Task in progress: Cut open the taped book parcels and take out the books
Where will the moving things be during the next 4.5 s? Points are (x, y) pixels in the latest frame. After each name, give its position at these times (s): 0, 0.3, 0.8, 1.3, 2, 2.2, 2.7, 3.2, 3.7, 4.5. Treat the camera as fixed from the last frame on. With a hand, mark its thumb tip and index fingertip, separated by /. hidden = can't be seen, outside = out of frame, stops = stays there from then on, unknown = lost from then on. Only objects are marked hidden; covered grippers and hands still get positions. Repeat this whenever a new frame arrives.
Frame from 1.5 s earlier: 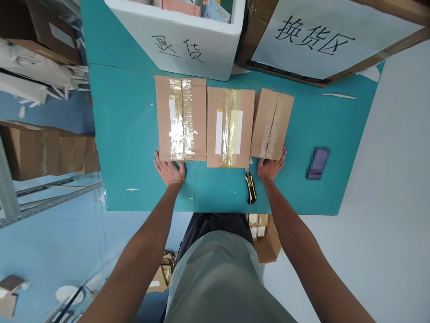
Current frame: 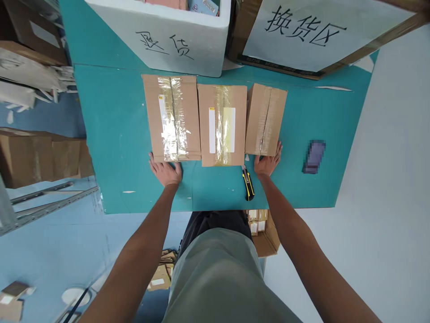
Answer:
large taped cardboard parcel: (172, 118) (172, 118) (172, 118) (172, 118) (174, 122) (175, 153) (183, 184) (188, 185) (197, 186) (204, 199)
left hand: (176, 162)/(163, 155) (176, 162)/(162, 153) (176, 159)/(163, 150) (161, 185)/(162, 177) (198, 160)/(167, 135) (187, 187)/(163, 164) (173, 217)/(148, 199) (180, 216)/(170, 202) (168, 215)/(170, 203) (167, 217)/(170, 203)
right hand: (258, 152)/(274, 142) (259, 152)/(273, 142) (260, 152)/(272, 142) (239, 165)/(256, 143) (220, 145)/(227, 118) (220, 145)/(228, 118) (223, 158)/(228, 135) (219, 205)/(223, 185) (235, 204)/(233, 189) (238, 205)/(235, 190)

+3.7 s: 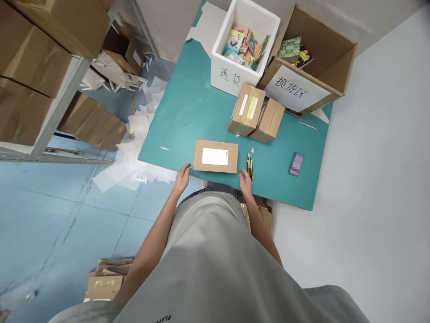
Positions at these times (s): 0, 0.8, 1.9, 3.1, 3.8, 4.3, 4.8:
large taped cardboard parcel: (216, 156) (220, 162) (221, 160) (224, 161) (232, 161) (210, 160) (197, 160)
left hand: (191, 168)/(192, 164) (195, 162)/(197, 158) (195, 164)/(198, 163) (210, 166)/(208, 159) (238, 182)/(238, 166) (197, 168)/(192, 161) (175, 167)/(178, 167)
right hand: (240, 172)/(238, 167) (244, 168)/(242, 162) (242, 171)/(239, 168) (244, 167)/(243, 166) (255, 168)/(253, 169) (227, 165)/(227, 165) (184, 168)/(182, 167)

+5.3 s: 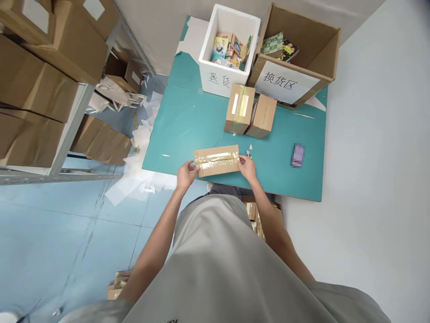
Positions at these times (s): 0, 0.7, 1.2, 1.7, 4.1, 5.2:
large taped cardboard parcel: (216, 161) (219, 158) (215, 162) (214, 167) (214, 167) (225, 165)
yellow and black utility knife: (249, 156) (249, 156) (249, 156) (249, 156) (256, 160) (199, 152)
left hand: (197, 168)/(194, 163) (200, 175)/(198, 174) (197, 162)/(195, 158) (222, 127)/(215, 120) (243, 117)/(232, 111) (199, 163)/(200, 154)
right hand: (237, 160)/(235, 157) (237, 170)/(239, 171) (238, 166)/(236, 164) (263, 133)/(267, 132) (249, 167)/(250, 166) (214, 161)/(210, 161)

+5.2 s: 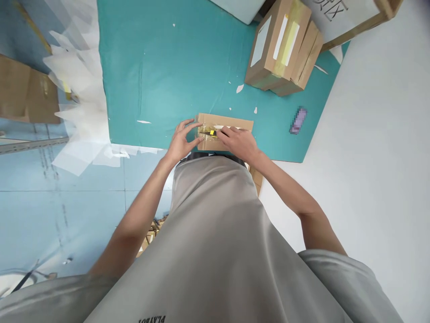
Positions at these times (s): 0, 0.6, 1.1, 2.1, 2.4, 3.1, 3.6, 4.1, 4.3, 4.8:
large taped cardboard parcel: (225, 134) (225, 133) (224, 131) (212, 132) (194, 134) (235, 122) (244, 123) stops
yellow and black utility knife: (215, 134) (215, 134) (218, 134) (264, 136) (262, 134) (289, 118) (288, 121) (259, 150) (258, 150) (261, 159)
left hand: (204, 139)/(202, 125) (205, 139)/(202, 125) (204, 139)/(201, 124) (204, 135)/(195, 123) (179, 133)/(172, 122) (229, 138)/(224, 130) (241, 129)/(235, 122) stops
right hand: (225, 138)/(218, 135) (225, 140)/(217, 136) (225, 139)/(217, 136) (258, 138)/(258, 136) (251, 134)/(255, 133) (274, 121)/(275, 116) (281, 120)/(283, 108) (253, 151)/(251, 138) (252, 152)/(253, 140) (261, 164)/(255, 153)

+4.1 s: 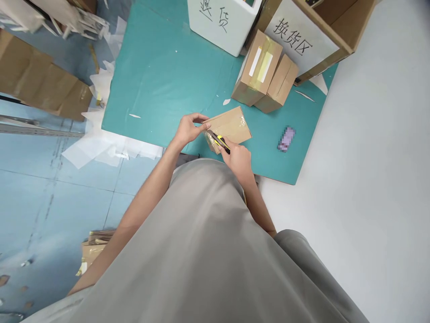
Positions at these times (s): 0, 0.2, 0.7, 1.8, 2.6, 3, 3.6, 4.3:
large taped cardboard parcel: (228, 129) (227, 129) (228, 132) (228, 131) (228, 132) (228, 131) (221, 135) (221, 137)
yellow and black utility knife: (220, 142) (218, 141) (220, 151) (220, 150) (217, 148) (257, 128) (246, 147) (242, 148)
left hand: (210, 126)/(209, 121) (210, 126)/(208, 121) (210, 128)/(209, 124) (210, 127)/(208, 124) (210, 129)/(209, 125) (210, 126)/(209, 122) (220, 129)/(213, 114) (220, 130)/(213, 117)
right hand: (221, 147)/(223, 137) (219, 148)/(223, 139) (228, 162)/(225, 152) (225, 160)/(225, 148) (225, 159)/(221, 153) (254, 137)/(258, 134) (245, 149)/(249, 140) (242, 156)/(248, 145)

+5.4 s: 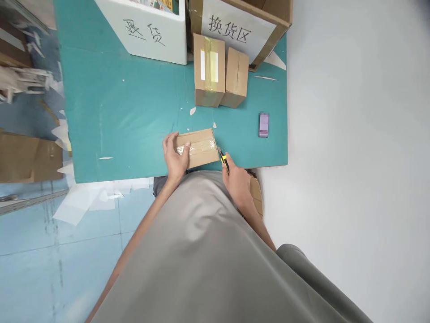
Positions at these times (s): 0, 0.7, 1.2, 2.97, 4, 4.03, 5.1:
large taped cardboard parcel: (197, 149) (197, 147) (197, 149) (203, 146) (186, 143) (186, 143) (189, 146)
yellow and black utility knife: (224, 160) (220, 155) (221, 158) hidden (235, 151) stops
left hand: (190, 144)/(180, 134) (190, 142)/(180, 133) (192, 144)/(181, 134) (178, 149)/(182, 154) (162, 153)/(160, 151) (162, 153)/(160, 152) (165, 154)/(165, 161)
right hand: (226, 165)/(228, 154) (222, 159)/(224, 146) (225, 164)/(226, 151) (218, 146)/(216, 139) (209, 144)/(210, 147) (209, 144)/(210, 146) (210, 150)/(213, 147)

